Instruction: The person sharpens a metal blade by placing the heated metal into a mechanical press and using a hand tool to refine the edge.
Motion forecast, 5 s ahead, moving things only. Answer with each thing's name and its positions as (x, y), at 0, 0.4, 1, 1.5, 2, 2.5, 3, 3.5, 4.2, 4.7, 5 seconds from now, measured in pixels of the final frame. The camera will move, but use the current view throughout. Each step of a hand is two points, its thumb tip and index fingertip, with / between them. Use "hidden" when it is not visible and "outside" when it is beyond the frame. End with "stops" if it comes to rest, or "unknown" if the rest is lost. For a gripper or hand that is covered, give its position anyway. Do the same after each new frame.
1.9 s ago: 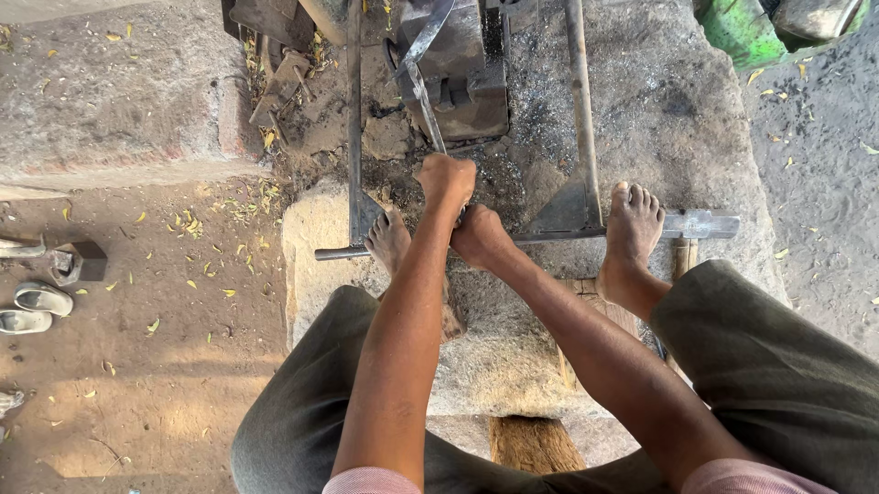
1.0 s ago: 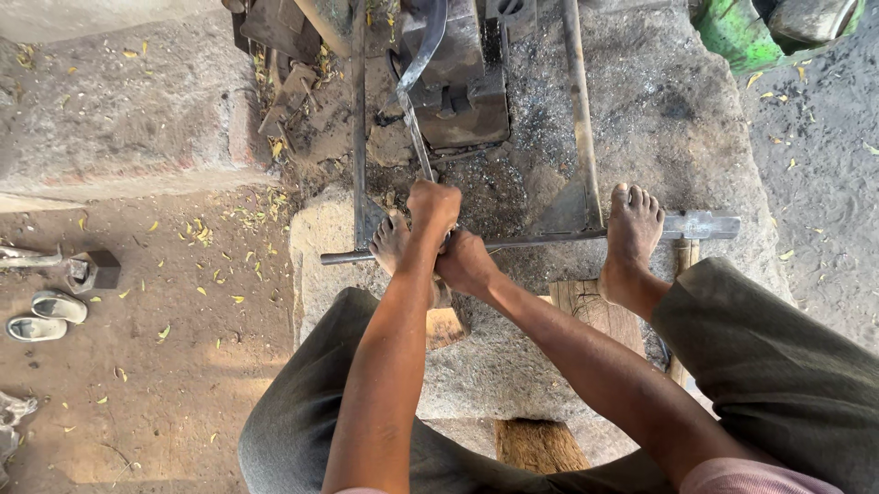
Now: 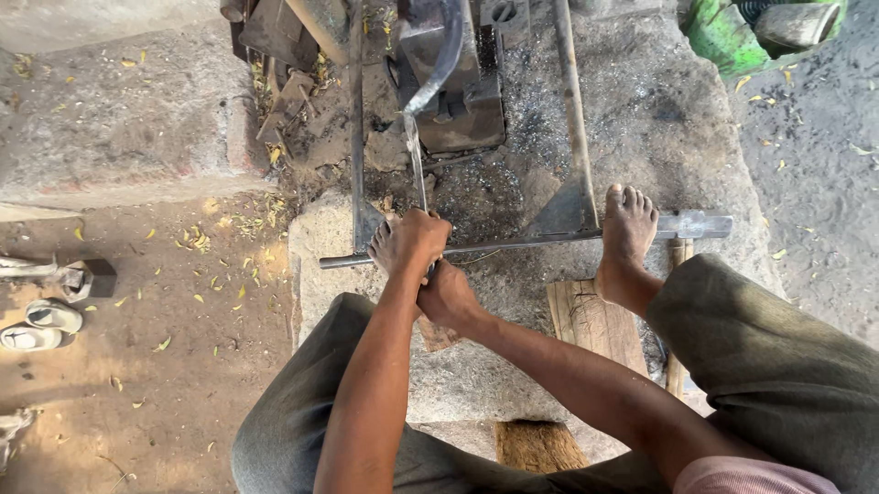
long metal tongs: (418, 178) (429, 156) (429, 160) (425, 157) (449, 140) (469, 147) (617, 131) (663, 120) outside outside outside
grey curved sickle blade: (449, 49) (450, 32) (453, 37) (442, 40) (449, 26) (468, 34) (616, 7) (682, 6) (664, 47) stops
left hand: (437, 218)/(430, 225) (449, 195)/(447, 199) (449, 201)/(444, 203) (459, 199)/(450, 203) (483, 164)/(480, 172) (507, 177)/(497, 192) (380, 227)/(346, 241) (370, 263)/(351, 253) (398, 228)/(385, 219) (393, 224)/(381, 215) (387, 224)/(375, 219)
right hand: (412, 284)/(431, 280) (428, 259)/(441, 264) (427, 264)/(442, 264) (448, 263)/(451, 269) (473, 228)/(477, 240) (486, 237)/(487, 252) (611, 173)/(611, 183) (640, 168)/(640, 175) (814, 47)/(799, 55) (832, 126)/(816, 133) (858, 123)/(848, 131)

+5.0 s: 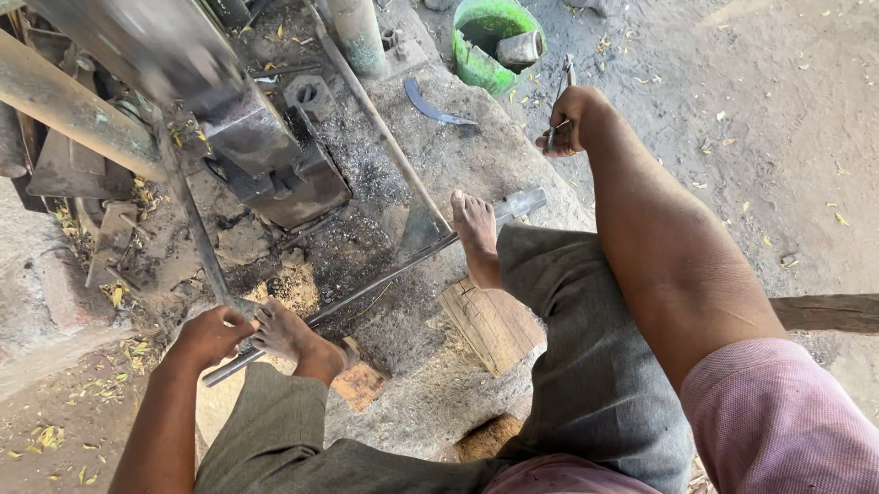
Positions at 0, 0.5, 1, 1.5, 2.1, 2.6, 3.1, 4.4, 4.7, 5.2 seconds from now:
long metal tongs: (567, 80) (567, 82) (567, 82) (566, 88) (575, 91) (574, 89) (574, 91) (457, 125) (428, 133) (414, 137)
red-hot curved sickle blade: hidden hidden hidden hidden hidden hidden hidden (462, 75) (424, 116) (428, 132)
left hand: (255, 328)/(242, 329) (252, 323)/(239, 325) (244, 326)/(237, 329) (245, 326)/(236, 334) (246, 327)/(238, 333) (246, 328)/(234, 335) (245, 330)/(234, 336) (282, 451)/(263, 440) outside/(267, 480) (274, 296)/(263, 324)
right hand: (556, 119)/(556, 125) (553, 124)/(553, 133) (555, 124)/(555, 132) (552, 129)/(552, 136) (563, 128)/(563, 136) (561, 129)/(562, 136) (563, 129)/(564, 136) (459, 163)/(458, 149) (434, 170)/(434, 158) (409, 162)/(417, 157)

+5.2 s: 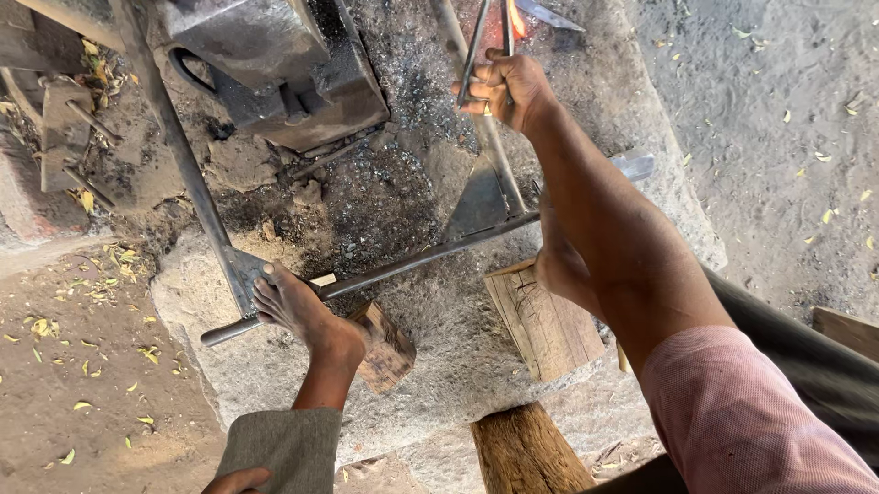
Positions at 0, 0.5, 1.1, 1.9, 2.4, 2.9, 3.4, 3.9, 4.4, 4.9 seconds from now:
long metal tongs: (492, 25) (525, 14) (434, 95) (351, 123) (333, 129) (337, 128) (339, 171) (348, 126) (346, 101) (343, 92)
red-hot curved sickle blade: (516, 21) (544, 10) outside (208, 12) (197, 17) (201, 13) (156, 43) (201, 2) outside outside
left hand: (272, 266)/(256, 285) (292, 333)/(270, 328) outside/(246, 452) outside/(249, 474) outside outside outside outside (343, 493)/(317, 459) (369, 154)/(346, 153)
right hand: (480, 72)/(486, 54) (512, 54)/(505, 54) (495, 167)/(492, 172) (425, 207)/(423, 191) (402, 214)/(399, 194) (392, 200)/(399, 188) (375, 233)/(341, 241) (378, 197)/(379, 198) (374, 175)/(375, 175) (385, 179)/(373, 167)

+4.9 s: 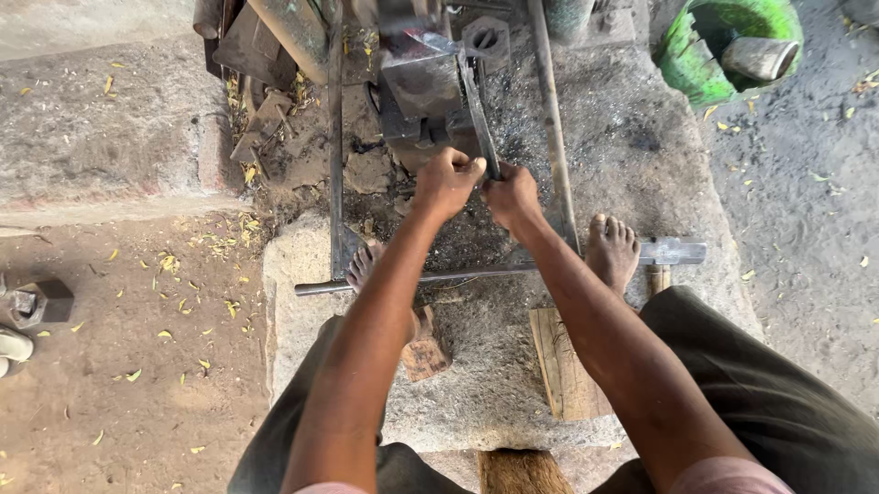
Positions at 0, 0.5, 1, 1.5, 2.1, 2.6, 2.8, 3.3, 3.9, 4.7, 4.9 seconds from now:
long metal tongs: (479, 121) (479, 118) (478, 115) (485, 117) (499, 135) (517, 148) (523, 147) (524, 159) (509, 148) (499, 138) (496, 135)
red-hot curved sickle blade: (423, 38) (433, 43) (435, 44) (451, 46) (445, 50) (436, 56) (438, 59) (421, 59) (417, 63) (419, 58) (423, 59)
left hand: (484, 164)/(465, 165) (498, 155)/(498, 171) (493, 154)/(501, 168) (503, 157)/(510, 176) (518, 180)/(525, 196) (546, 188)/(552, 205) (553, 192)/(557, 211) (556, 203)/(560, 217) (545, 192)/(551, 210) (532, 181)/(540, 201) (529, 178)/(537, 198)
right hand: (489, 184)/(482, 176) (486, 174)/(480, 172) (486, 169)/(483, 165) (491, 173)/(489, 175) (513, 195)/(512, 198) (532, 204)/(534, 210) (542, 206)/(544, 217) (547, 217)/(547, 222) (534, 208)/(538, 223) (529, 192)/(527, 208) (523, 194)/(522, 202)

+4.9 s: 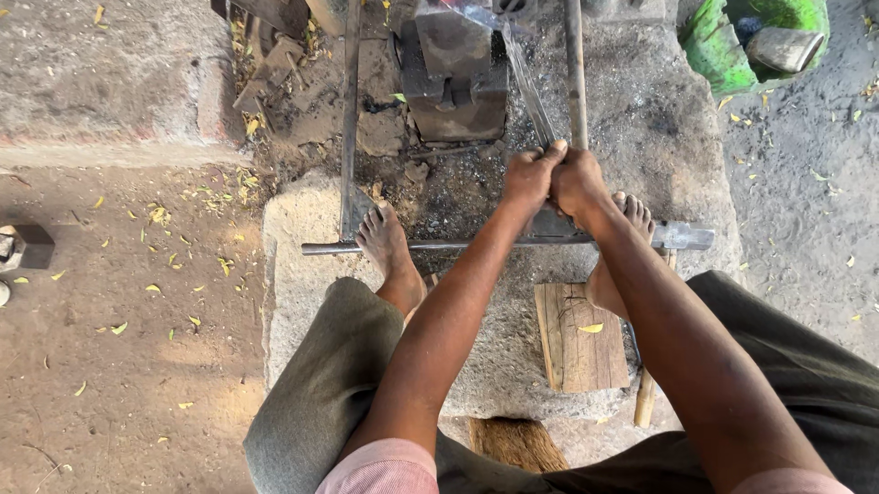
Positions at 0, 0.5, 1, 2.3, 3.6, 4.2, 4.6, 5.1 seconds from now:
long metal tongs: (530, 96) (520, 88) (512, 79) (538, 105) (543, 111) (549, 117) (569, 127) (558, 119)
red-hot curved sickle blade: (464, 8) (466, 6) hidden (454, 13) (449, 30) (426, 30) (458, 29) (457, 20)
left hand: (561, 142)/(565, 164) (546, 129)/(550, 154) (534, 119)/(536, 147) (566, 137)/(568, 161) (580, 147)/(578, 170) (592, 150)/(594, 181) (615, 164)/(607, 180) (589, 157)/(590, 188)
right hand: (551, 159)/(547, 169) (536, 147)/(528, 157) (526, 141)/(521, 149) (551, 160)/(553, 176) (571, 167)/(569, 180) (581, 180)/(577, 191) (602, 190)/(595, 203) (578, 178)/(574, 196)

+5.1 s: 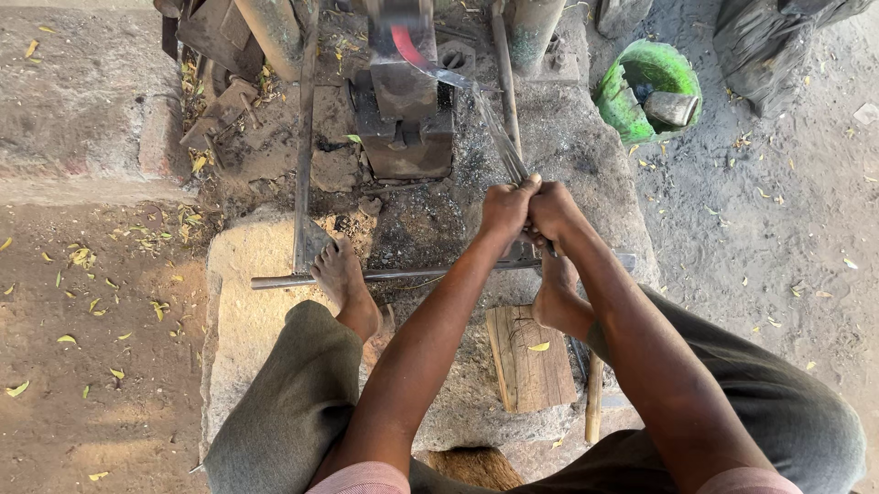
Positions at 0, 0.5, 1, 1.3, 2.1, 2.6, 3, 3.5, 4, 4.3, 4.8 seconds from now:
long metal tongs: (505, 145) (492, 142) (483, 137) (476, 132) (475, 119) (459, 112) (457, 108) (469, 118) (485, 129) (494, 136) (510, 141)
red-hot curved sickle blade: (415, 58) (405, 47) (410, 44) (415, 45) (435, 37) (425, 40) (431, 44) (439, 49) (439, 52) (442, 58) (442, 60)
left hand: (534, 178)/(536, 205) (518, 172)/(519, 196) (508, 168)/(508, 193) (502, 165)/(501, 190) (492, 159)/(493, 175) (480, 153)/(478, 169) (473, 145)/(474, 167) (484, 157)/(487, 180) (501, 172)/(504, 193) (517, 174)/(518, 196) (540, 176)/(540, 198)
right hand: (525, 198)/(523, 214) (508, 192)/(503, 205) (500, 182)/(496, 195) (489, 183)/(485, 199) (484, 172)/(477, 182) (470, 165)/(467, 176) (464, 161)/(460, 169) (476, 173)/(466, 175) (491, 187)/(486, 201) (506, 188)/(501, 198) (526, 193)/(527, 204)

